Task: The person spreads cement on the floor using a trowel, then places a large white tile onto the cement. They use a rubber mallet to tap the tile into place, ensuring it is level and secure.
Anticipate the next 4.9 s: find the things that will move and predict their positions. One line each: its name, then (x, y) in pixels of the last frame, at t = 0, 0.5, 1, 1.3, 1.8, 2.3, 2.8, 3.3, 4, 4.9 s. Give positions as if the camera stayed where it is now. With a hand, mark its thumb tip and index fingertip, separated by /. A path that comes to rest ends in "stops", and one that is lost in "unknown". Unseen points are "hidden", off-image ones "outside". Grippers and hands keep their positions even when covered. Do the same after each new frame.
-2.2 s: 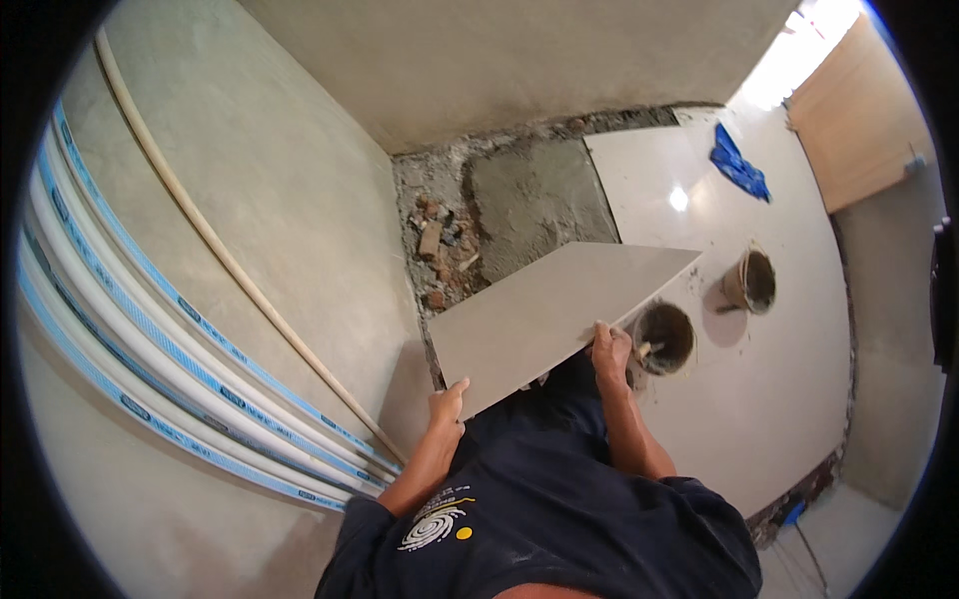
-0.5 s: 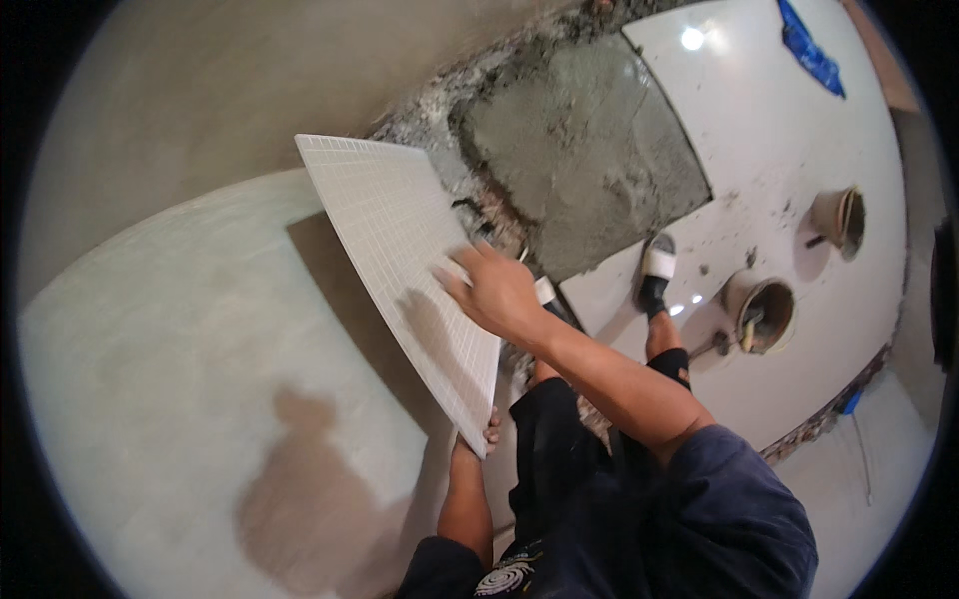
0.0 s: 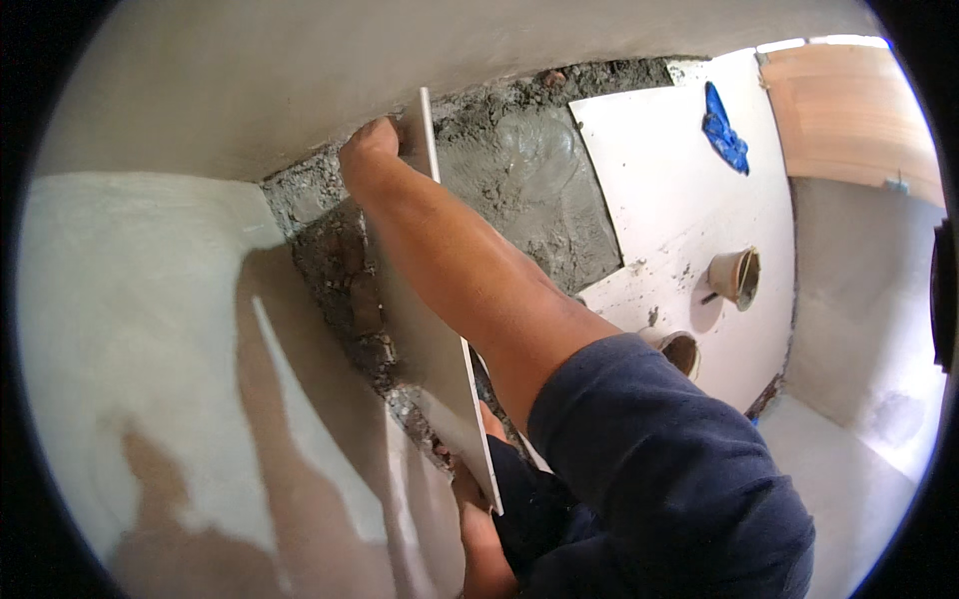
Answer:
large white tile: (427, 337) (468, 321) (542, 280) (536, 235) (519, 223) (523, 218) (519, 227) (531, 233) (521, 245) (509, 257)
left hand: (453, 459)/(472, 457) (456, 455)/(473, 457) (415, 395)/(415, 400) (408, 319)/(411, 316) (405, 305)/(408, 300) (411, 308)/(413, 301) (427, 295)/(419, 302) (423, 293)/(416, 304) (420, 293)/(407, 304) (437, 287)/(416, 295)
right hand: (359, 174)/(357, 145) (482, 162)/(484, 155) (679, 252)/(679, 263) (637, 224)/(634, 233) (615, 218)/(612, 225) (615, 219)/(612, 226) (607, 220)/(610, 228) (625, 260)/(626, 268) (589, 255)/(607, 242) (540, 269)/(552, 247)

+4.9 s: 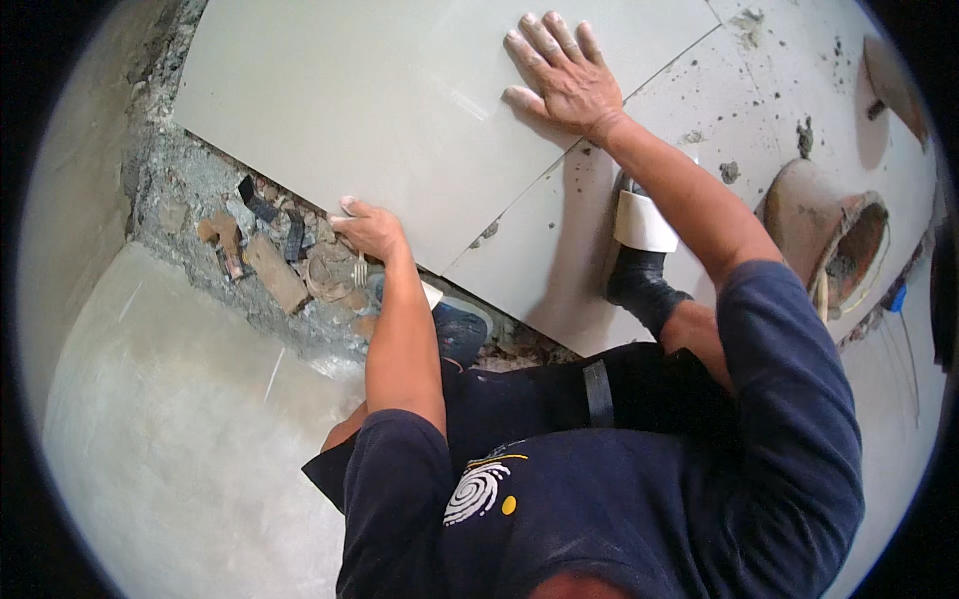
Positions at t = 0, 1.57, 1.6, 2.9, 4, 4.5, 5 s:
large white tile: (405, 90) (411, 34) (424, 29) stops
rubber mallet: hidden (727, 313) (726, 314) (265, 63) (327, 36) (372, 87) (389, 87)
left hand: (346, 197)/(338, 217) (286, 130)/(238, 128) (282, 130)/(234, 131) (329, 109)/(256, 131) (330, 116)/(259, 129) (394, 167)/(321, 142) (392, 165)/(317, 137)
right hand: (502, 77)/(507, 19) (680, 340)/(686, 350) (682, 346)/(690, 355) (329, 97)/(356, 81) (393, 90)/(434, 77) (437, 134)/(474, 124) (450, 141)/(485, 135)

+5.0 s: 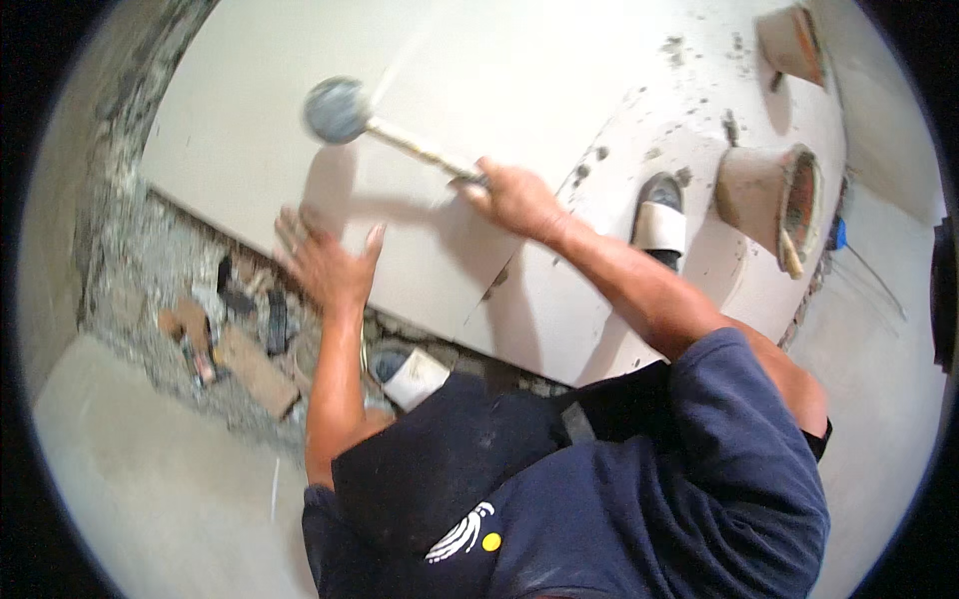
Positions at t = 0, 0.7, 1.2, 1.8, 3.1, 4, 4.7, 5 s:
rubber mallet: (390, 136) (351, 3) outside outside outside (401, 49) (326, 108) (346, 127)
left hand: (381, 231)/(299, 203) (375, 124)/(297, 69) (383, 118)/(303, 64) (384, 114)/(315, 48) (387, 111)/(335, 34) (362, 206)/(278, 152) (370, 198)/(274, 159) (364, 197)/(274, 159)
right hand: (454, 190)/(482, 183) (401, 70)/(432, 72) (359, 40)/(394, 42) outside/(415, 9) (480, 22)/(502, 44) (453, 112)/(470, 106) (311, 136)/(345, 116) (333, 135)/(371, 125)

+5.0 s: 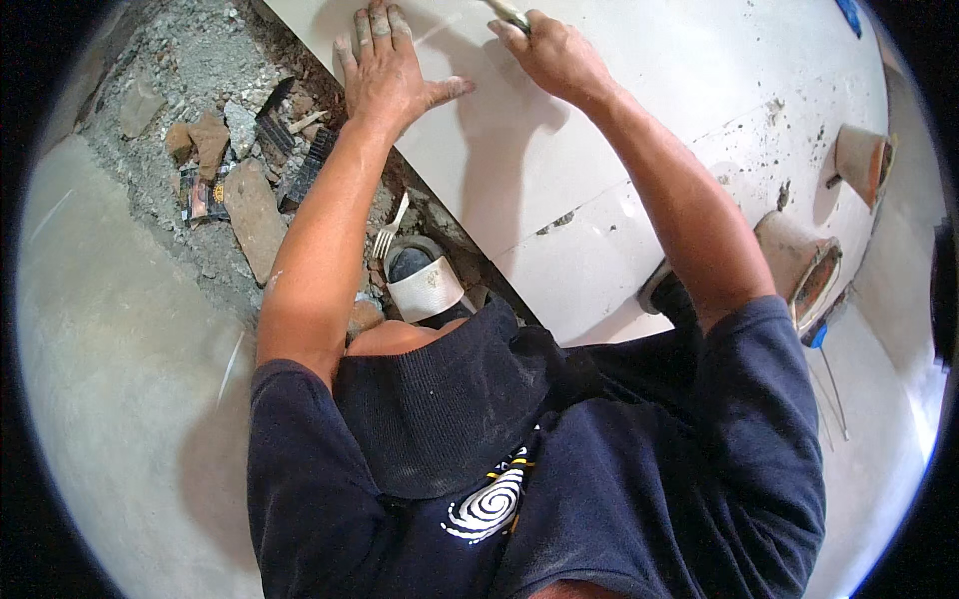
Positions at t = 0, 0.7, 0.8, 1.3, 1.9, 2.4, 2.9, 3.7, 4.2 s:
rubber mallet: (503, 10) (496, 76) (522, 86) (495, 92) (462, 52) (409, 5) outside outside outside
left hand: (466, 85)/(395, 6) (419, 137)/(376, 40) (418, 133)/(377, 38) (426, 135)/(361, 50) (427, 125)/(364, 45) (436, 136)/(369, 52) (422, 141)/(369, 56) (483, 27)/outside (545, 6)/outside
right hand: (492, 8)/(523, 22) (561, 144)/(586, 139) (548, 128)/(573, 125) (533, 139)/(567, 139) (527, 117)/(559, 120) (456, 57)/(492, 62) (466, 32)/(501, 48) outside/(597, 4) outside/(631, 2)

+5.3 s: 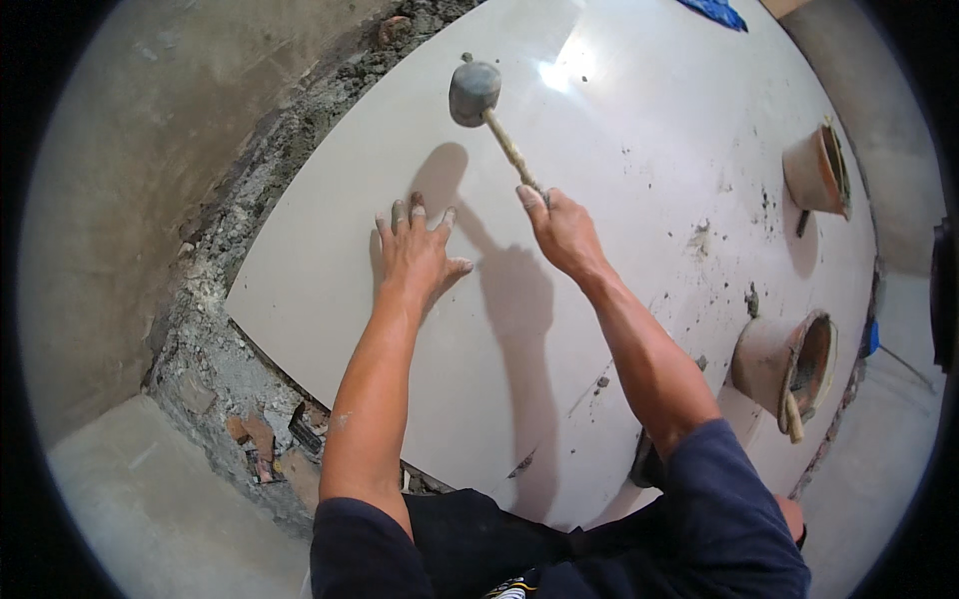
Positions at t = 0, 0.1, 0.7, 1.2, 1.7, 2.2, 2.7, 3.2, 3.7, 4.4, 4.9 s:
rubber mallet: (499, 135) (526, 138) (504, 110) (494, 148) (335, 249) (311, 267) (314, 227) (348, 203) (381, 159) (415, 200) (476, 293)
left hand: (467, 268)/(449, 210) (468, 266)/(448, 208) (484, 256)/(462, 186) (476, 258)/(457, 184) (375, 375)/(310, 325) (391, 371)/(325, 324) (384, 334)/(320, 291) unknown
right hand: (525, 200)/(544, 220) (537, 210)/(555, 229) (522, 188)/(540, 206) (518, 221)/(535, 236) (427, 325)/(445, 310) (378, 317)/(405, 307) (352, 270)/(387, 266) (382, 241)/(416, 244) (410, 208)/(445, 219) (458, 269)/(491, 279) (485, 340)/(519, 337)

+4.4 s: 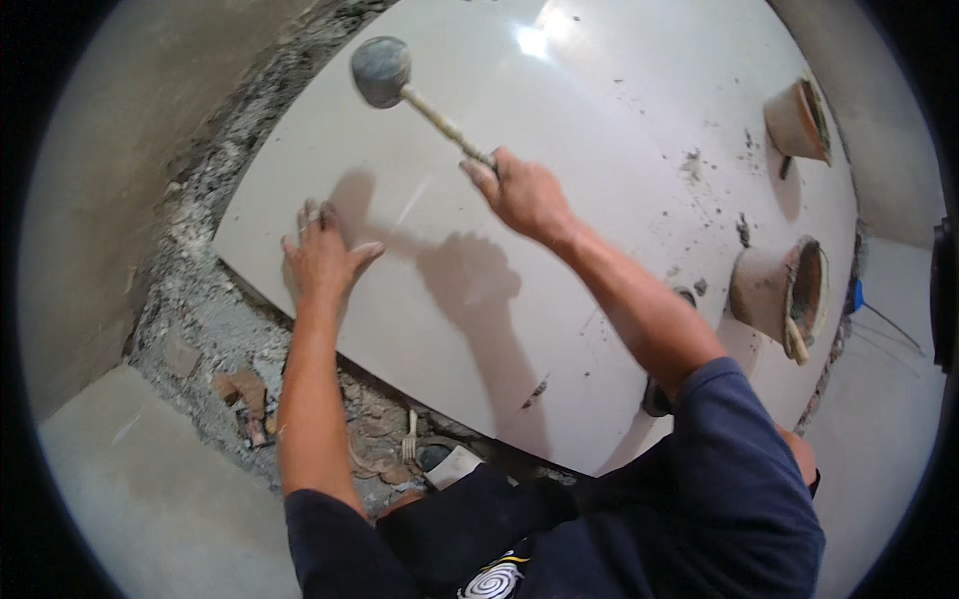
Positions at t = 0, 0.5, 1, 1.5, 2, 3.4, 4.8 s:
rubber mallet: (423, 109) (485, 196) (523, 255) (522, 256) (549, 208) (593, 209) (289, 110)
left hand: (376, 252)/(322, 204) (375, 275)/(337, 214) (391, 282)/(354, 218) (438, 326)/(401, 253) (476, 269)/(451, 200) (495, 219)/(460, 149) (327, 333)/(302, 319)
right hand: (467, 173)/(497, 188) (497, 244)/(528, 246) (542, 301)/(565, 304) (554, 304)/(571, 299) (563, 265)/(576, 280) (598, 258)/(603, 273) (339, 135)/(347, 122)

